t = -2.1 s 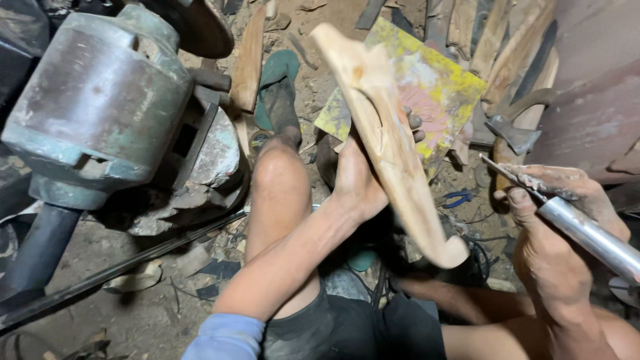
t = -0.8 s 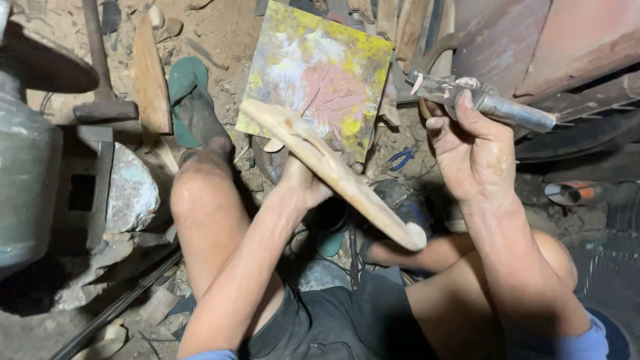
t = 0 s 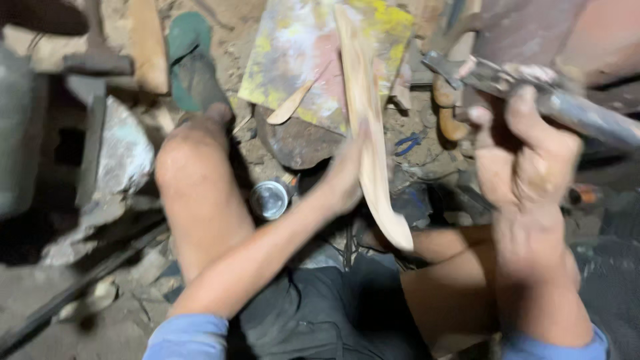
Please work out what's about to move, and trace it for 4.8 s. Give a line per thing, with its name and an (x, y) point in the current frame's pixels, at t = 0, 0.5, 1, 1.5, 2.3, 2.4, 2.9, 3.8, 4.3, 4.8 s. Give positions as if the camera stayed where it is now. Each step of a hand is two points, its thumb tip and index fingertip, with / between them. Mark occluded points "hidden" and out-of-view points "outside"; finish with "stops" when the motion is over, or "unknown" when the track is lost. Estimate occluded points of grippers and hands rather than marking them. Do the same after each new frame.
carved wooden knife sheath: (366, 125) (314, 73) (344, 85) (345, 87) (336, 84) (331, 86) (334, 86) (320, 82) (329, 81) (316, 81)
metal-handled putty scraper: (550, 98) (396, 241) (368, 250) (369, 245) (385, 249) (383, 258) (399, 234) (430, 222) (375, 244) (387, 268)
left hand: (361, 122)/(386, 139) (271, 64)/(336, 57) (301, 76)/(368, 89) (302, 83)/(364, 99) (298, 87)/(360, 90) (294, 86)/(357, 85) (298, 83)/(364, 81) (273, 73)/(339, 71) (287, 78)/(349, 81) (279, 77)/(343, 68)
right hand: (519, 94)/(533, 88) (365, 228)/(376, 207) (348, 226)/(349, 217) (351, 217)/(349, 221) (352, 215)/(354, 211) (347, 221)/(344, 215) (362, 214)/(363, 200) (395, 192)/(393, 181) (353, 214)/(353, 209) (349, 238)/(348, 225)

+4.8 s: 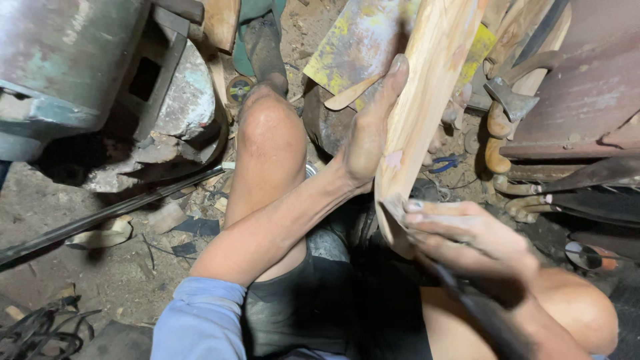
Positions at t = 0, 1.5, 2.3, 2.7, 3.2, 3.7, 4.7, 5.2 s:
carved wooden knife sheath: (428, 80) (434, 82) (394, 49) (440, 76) (439, 74) (438, 65) (401, 48) (398, 85)
metal-handled putty scraper: (455, 282) (470, 248) (502, 251) (454, 251) (424, 248) (463, 235) (547, 229) (462, 265)
left hand: (396, 66)/(455, 75) (404, 68)/(457, 83) (348, 21)/(423, 41) (389, 59)/(451, 76) (389, 64)/(441, 63) (389, 62)/(443, 51) (363, 42)/(428, 46) (396, 45)/(404, 42)
right hand: (417, 242)/(423, 229) (434, 212)/(439, 199) (465, 235)/(481, 211) (430, 215)/(439, 212) (413, 207)/(417, 211) (434, 219)/(452, 198) (506, 194)/(525, 189) (433, 225)/(438, 221)

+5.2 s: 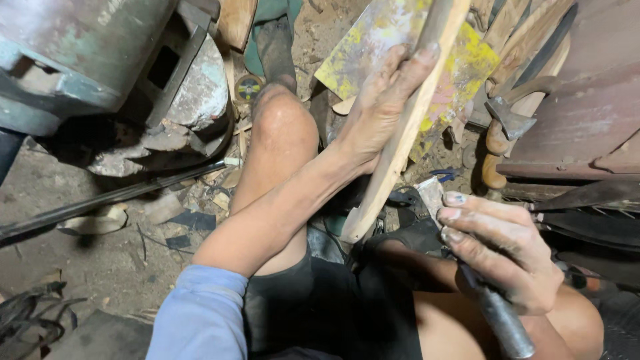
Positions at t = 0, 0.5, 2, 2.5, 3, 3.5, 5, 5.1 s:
carved wooden knife sheath: (420, 95) (425, 106) (427, 92) (448, 99) (450, 107) (452, 110) (440, 37) (443, 36)
metal-handled putty scraper: (472, 275) (427, 266) (478, 278) (474, 265) (431, 268) (464, 266) (537, 233) (539, 233)
left hand: (425, 56)/(428, 54) (448, 68)/(446, 58) (421, 56)/(426, 38) (431, 78)/(452, 108) (445, 90)/(465, 101) (448, 96)/(462, 105) (386, 32)/(463, 43) (388, 40)/(466, 38)
right hand: (445, 234)/(452, 229) (404, 232)/(411, 237) (447, 235)/(463, 231) (449, 232)/(463, 223) (417, 230)/(425, 233) (445, 231)/(456, 229) (520, 196)/(532, 191) (522, 196)/(536, 190)

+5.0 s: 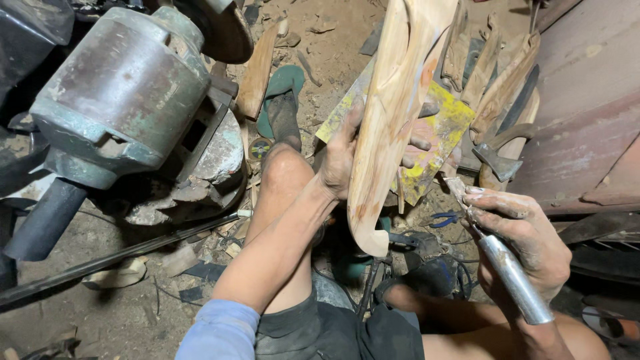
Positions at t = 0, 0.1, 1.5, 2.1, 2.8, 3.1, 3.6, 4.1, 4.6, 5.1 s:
carved wooden knife sheath: (395, 105) (396, 105) (435, 173) (443, 172) (425, 172) (435, 171) (383, 133) (366, 121) (370, 123) (400, 140)
metal-handled putty scraper: (495, 250) (496, 250) (523, 288) (453, 293) (474, 315) (461, 307) (473, 184) (437, 185) (427, 192) (465, 267)
left hand: (353, 105)/(414, 107) (354, 110)/(416, 104) (419, 178)/(428, 146) (423, 181)/(436, 143) (411, 180)/(418, 140) (413, 177)/(416, 137) (375, 142)/(381, 98) (358, 128)/(353, 93) (367, 130)/(363, 91) (386, 149)/(391, 115)
right hand: (477, 220)/(482, 214) (479, 220)/(485, 213) (487, 250)/(507, 238) (437, 259)/(436, 256) (442, 285)/(440, 269) (441, 267)/(440, 262) (467, 187)/(462, 172) (437, 186)/(431, 173) (427, 195)/(422, 180) (439, 239)/(439, 222)

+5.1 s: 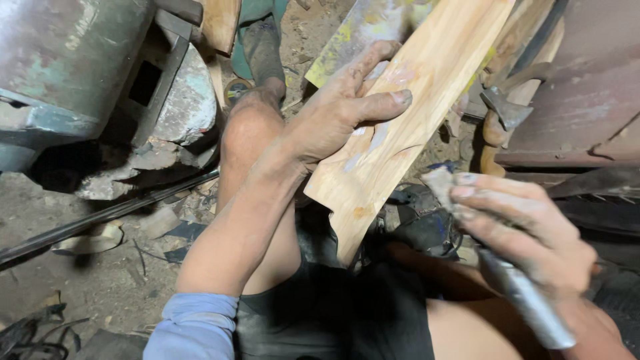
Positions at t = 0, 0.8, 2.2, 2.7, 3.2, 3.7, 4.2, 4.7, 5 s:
carved wooden knife sheath: (422, 90) (447, 116) (444, 108) (424, 97) (389, 46) (412, 61) (430, 79) (457, 122) (462, 126)
metal-handled putty scraper: (495, 262) (453, 264) (480, 292) (482, 282) (526, 247) (511, 262) (483, 274) (447, 299) (444, 292)
left hand: (404, 103)/(411, 51) (424, 126)/(425, 71) (421, 131)/(422, 58) (411, 110)/(416, 44) (369, 56)/outside (385, 73)/(380, 3) (401, 90)/(407, 26) (433, 127)/(441, 73) (438, 135)/(438, 80)
right hand: (463, 224)/(468, 204) (435, 225)/(430, 214) (444, 250)/(446, 228) (449, 263)/(445, 235) (501, 229)/(503, 206) (486, 225)/(490, 214) (447, 239)/(454, 225) (415, 273)/(415, 258) (411, 266)/(411, 256)

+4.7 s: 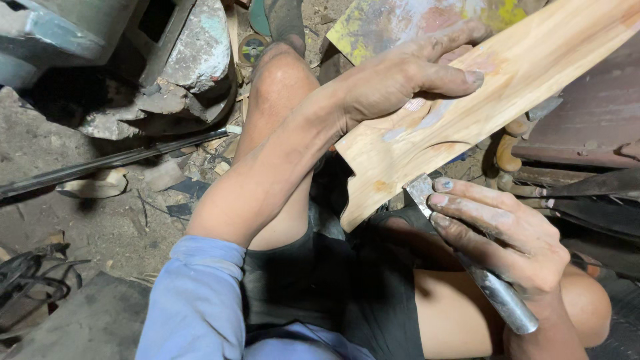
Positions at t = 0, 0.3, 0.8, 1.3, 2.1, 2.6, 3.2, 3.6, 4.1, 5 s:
carved wooden knife sheath: (500, 85) (504, 90) (508, 93) (596, 96) (583, 73) (544, 59) (534, 14) (583, 29) (580, 50) (571, 64)
metal-handled putty scraper: (468, 262) (465, 255) (467, 256) (547, 243) (537, 246) (500, 225) (558, 184) (543, 231) (522, 226) (526, 239)
left hand: (475, 85)/(488, 31) (478, 95)/(484, 39) (484, 88)/(487, 49) (592, 79)/(597, 43) (560, 67)/(577, 19) (525, 52)/(543, 18) outside (561, 5)/outside (569, 28)/outside (564, 48)/(578, 8)
right hand: (436, 234)/(440, 218) (432, 227)/(435, 216) (437, 227)/(447, 215) (506, 220)/(519, 183) (512, 224)/(520, 187) (478, 214)/(476, 182) (443, 189)/(440, 167) (507, 188)/(525, 169) (496, 189)/(503, 165) (493, 209)/(498, 178)

